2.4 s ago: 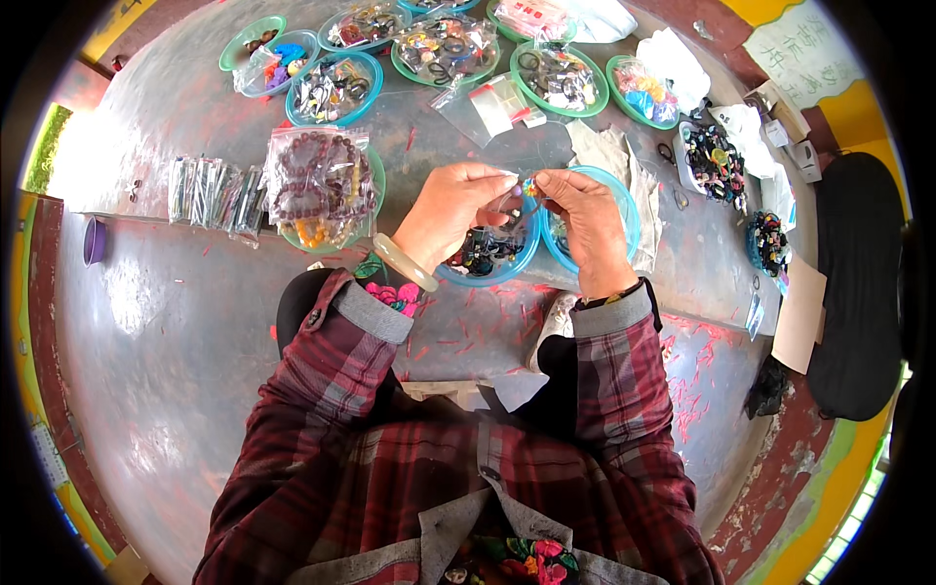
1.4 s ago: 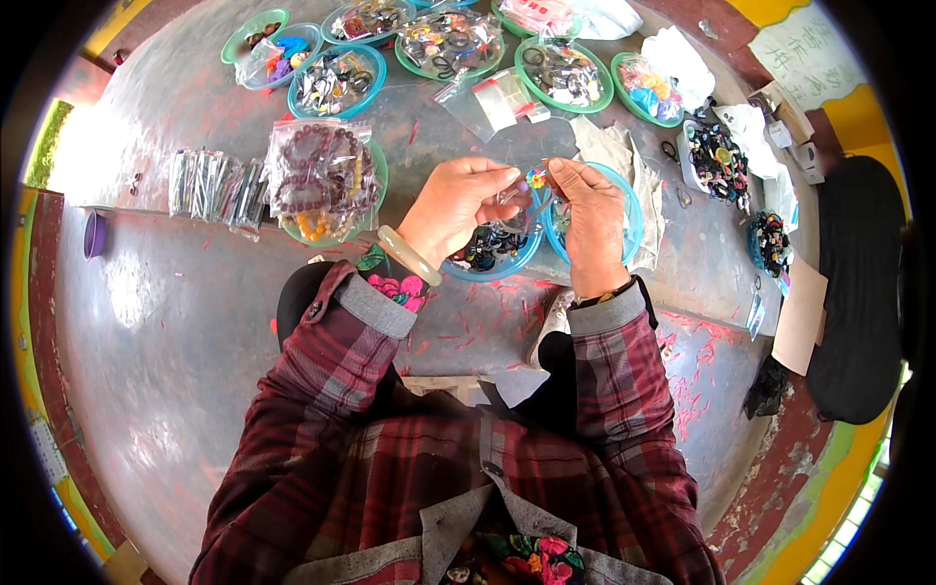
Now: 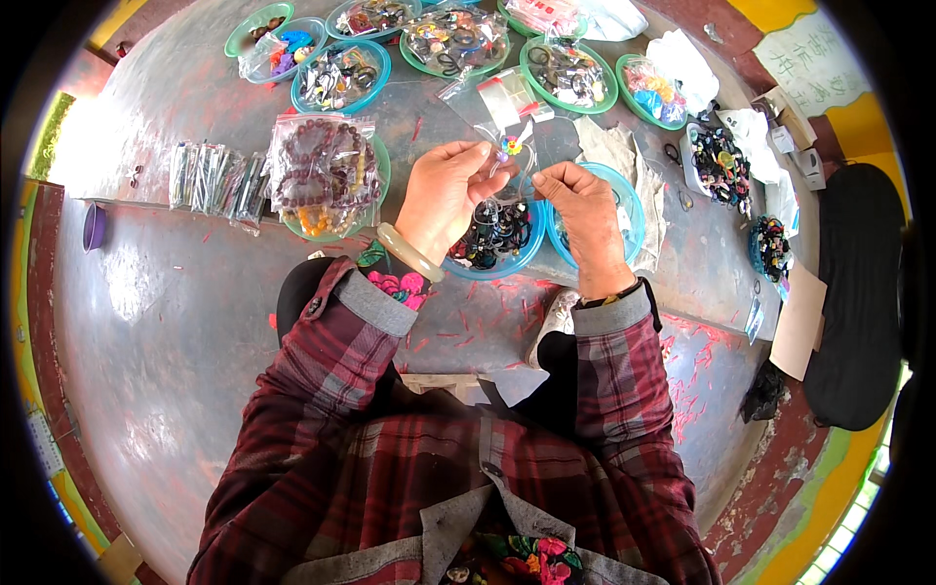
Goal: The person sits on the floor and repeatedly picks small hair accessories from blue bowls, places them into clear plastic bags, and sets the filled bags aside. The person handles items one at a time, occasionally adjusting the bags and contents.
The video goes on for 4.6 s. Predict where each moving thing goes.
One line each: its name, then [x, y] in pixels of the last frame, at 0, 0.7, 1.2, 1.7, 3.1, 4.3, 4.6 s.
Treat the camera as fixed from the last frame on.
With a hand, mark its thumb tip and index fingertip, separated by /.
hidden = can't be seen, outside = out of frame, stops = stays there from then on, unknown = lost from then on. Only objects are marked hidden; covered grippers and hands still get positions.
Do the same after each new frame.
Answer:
small clear plastic bag: [510, 155] [527, 170] [526, 171] [526, 186] [544, 164] [543, 160] [525, 158]
hair tie with colorful flower charm: [510, 148] [529, 162] [529, 168] [535, 181] [556, 166] [551, 168] [537, 168]
left hand: [484, 145]/[494, 153] [502, 154]/[510, 159] [512, 163]/[520, 166] [517, 170]/[523, 175] [512, 165]/[520, 167] [512, 162]/[514, 158] [496, 157]/[498, 151]
right hand: [538, 176]/[536, 183] [550, 167]/[547, 170] [550, 169]/[543, 172] [554, 166]/[546, 162] [585, 156]/[575, 156] [583, 157]/[576, 160] [573, 155]/[559, 157]

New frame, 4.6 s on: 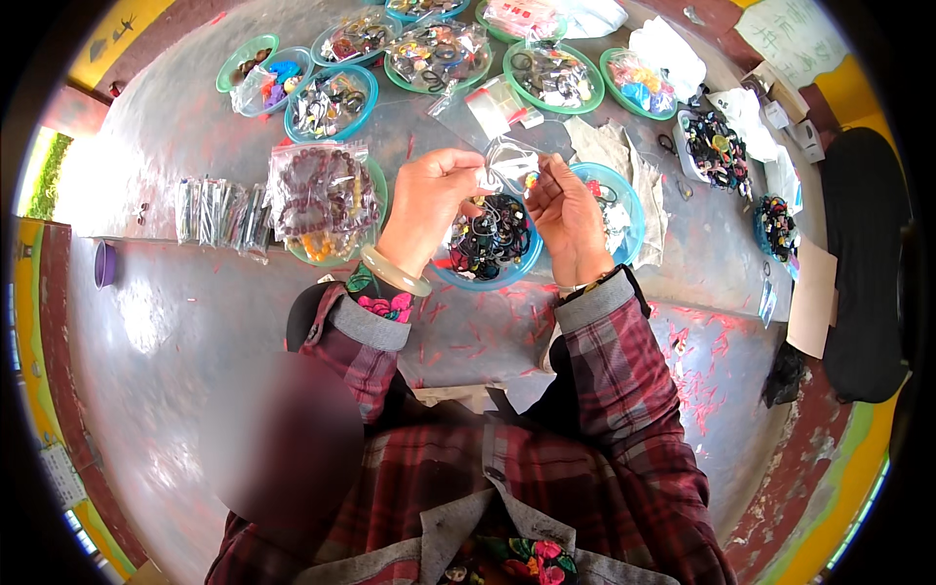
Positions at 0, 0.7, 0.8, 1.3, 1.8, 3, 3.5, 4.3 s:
small clear plastic bag: [510, 167] [495, 171] [497, 181] [492, 183] [501, 197] [491, 189] [502, 192] [534, 178]
hair tie with colorful flower charm: [524, 175] [509, 181] [509, 190] [495, 194] [498, 204] [491, 196] [494, 198] [520, 195]
left hand: [480, 170]/[483, 164] [458, 166]/[466, 136] [460, 169]/[470, 137] [464, 169]/[481, 132] [484, 182]/[502, 149] [480, 155]/[489, 161] [491, 162]/[496, 167] [510, 189]/[516, 193]
right hand: [558, 159]/[545, 162] [543, 158]/[523, 163] [540, 159]/[518, 161] [537, 166]/[522, 165] [536, 169]/[529, 168] [574, 151]/[565, 151] [544, 163]/[537, 160] [570, 157]/[561, 158]

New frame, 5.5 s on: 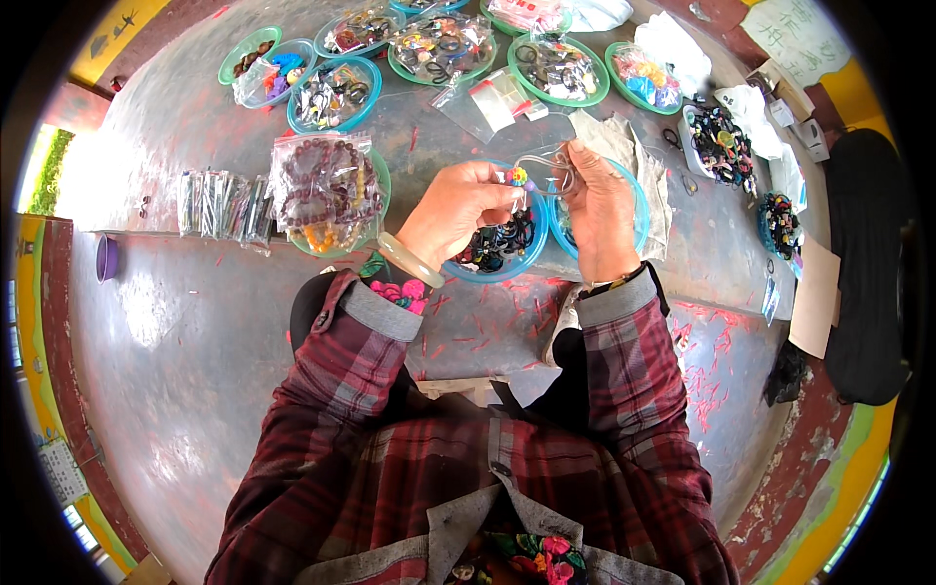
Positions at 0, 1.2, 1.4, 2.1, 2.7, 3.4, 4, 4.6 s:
small clear plastic bag: [540, 173] [535, 170] [537, 172] [537, 177] [536, 177] [527, 157] [533, 156] [605, 189]
left hand: [514, 188]/[519, 186] [502, 161]/[513, 167] [504, 159]/[515, 169] [508, 171]/[517, 171] [507, 163]/[517, 171] [486, 152]/[499, 161] [494, 155]/[507, 163] [482, 145]/[501, 154]
right hand: [580, 146]/[574, 147] [576, 145]/[568, 146] [577, 147]/[567, 147] [571, 148]/[560, 148] [570, 146]/[560, 148] [583, 142]/[565, 148] [572, 151]/[564, 152] [622, 175]/[618, 173]

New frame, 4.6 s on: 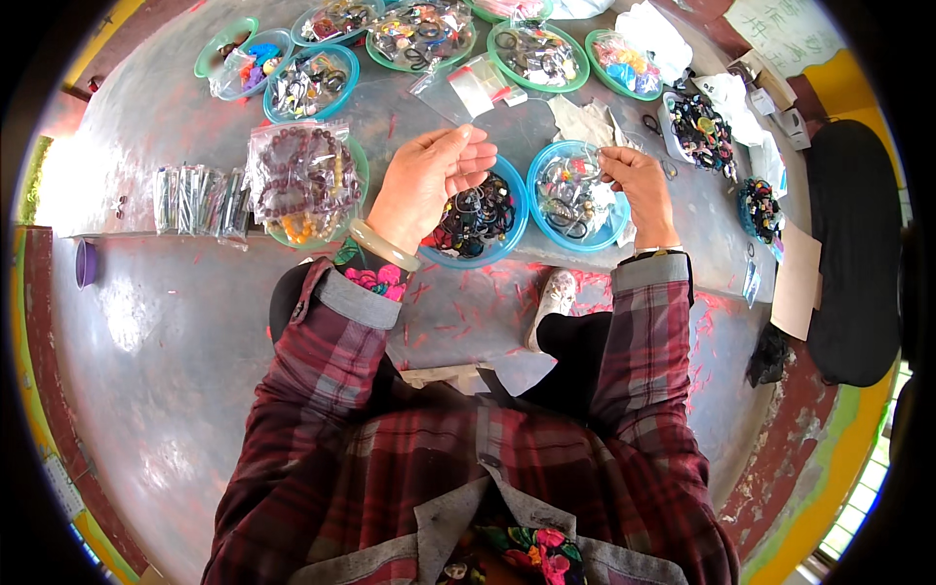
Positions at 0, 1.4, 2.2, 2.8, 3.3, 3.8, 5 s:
clear plastic bag with red strip: hidden [421, 207] [421, 207] [425, 205] [421, 208] [456, 148] [490, 121]
left hand: [462, 128]/[481, 138] [329, 90]/[349, 96] [335, 92]/[359, 97] [345, 93]/[368, 98] [349, 94]/[372, 98] [398, 97]/[414, 103] [461, 131]/[473, 132]
right hand: [602, 158]/[597, 156] [498, 206]/[492, 206] [413, 236]/[430, 233] [431, 233]/[436, 235] [431, 224]/[436, 228] [487, 162]/[476, 162] [504, 150]/[497, 152]

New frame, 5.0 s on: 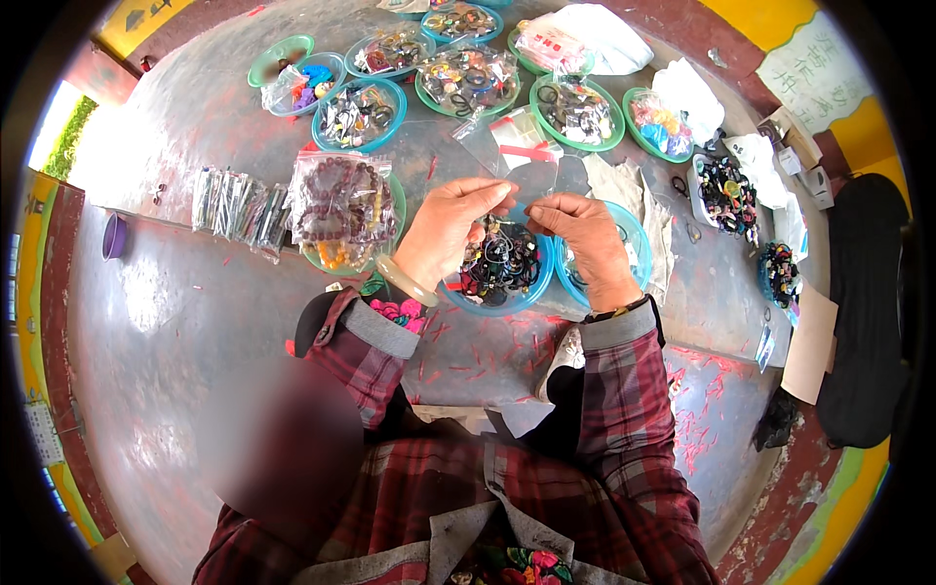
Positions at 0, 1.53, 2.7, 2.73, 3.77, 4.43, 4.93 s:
clear plastic bag with red strip: [526, 181] [519, 187] [505, 202] [505, 202] [522, 186] [523, 196] [528, 191]
left hand: [499, 189]/[510, 190] [504, 200]/[511, 204] [503, 199]/[506, 205] [503, 199]/[506, 206] [504, 200]/[513, 205] [509, 203]/[511, 209] [513, 210]/[517, 206]
right hand: [536, 211]/[530, 211] [529, 225]/[527, 225] [521, 227]/[523, 224] [522, 225]/[522, 223] [536, 213]/[540, 213] stops

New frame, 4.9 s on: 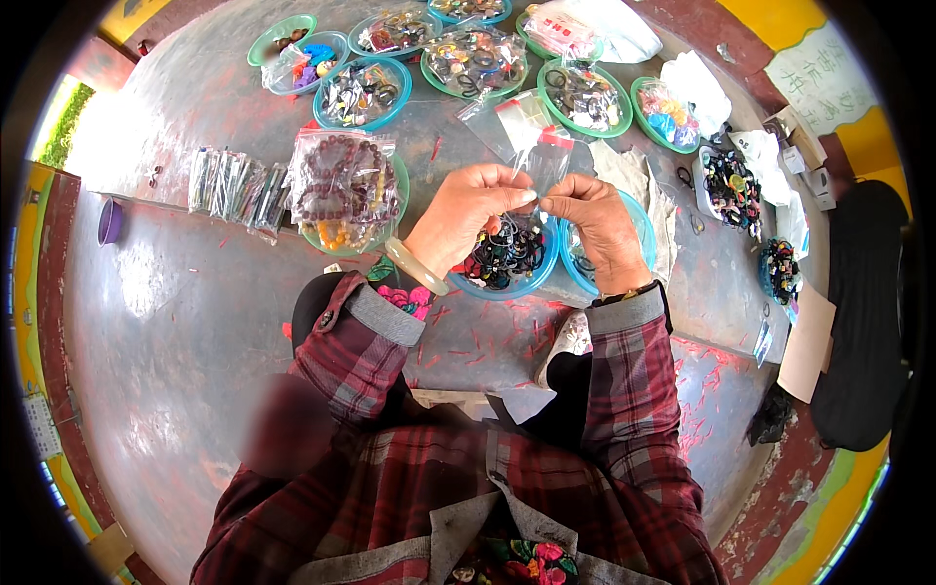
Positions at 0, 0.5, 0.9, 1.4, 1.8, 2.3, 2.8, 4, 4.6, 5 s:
clear plastic bag with red strip: [541, 173] [538, 174] [529, 168] [539, 160] [547, 163] [541, 170] [530, 171] [525, 167] [536, 180] [533, 191]
left hand: [525, 192]/[528, 188] [527, 193]/[530, 193] [519, 184]/[524, 183] [521, 189]/[526, 193] [523, 187]/[521, 192] [524, 189]/[529, 184] [517, 177]/[525, 178] [520, 189]/[523, 192] [519, 206]/[512, 199] [521, 199]/[514, 186]
right hand: [546, 200]/[553, 203] [539, 206]/[553, 207] [540, 201]/[541, 201] [550, 195]/[543, 194] [543, 205]/[538, 204] [543, 205]/[547, 208] [538, 212]/[545, 212] [545, 197]/[548, 191] [558, 197]/[559, 174] [557, 194]/[550, 193]

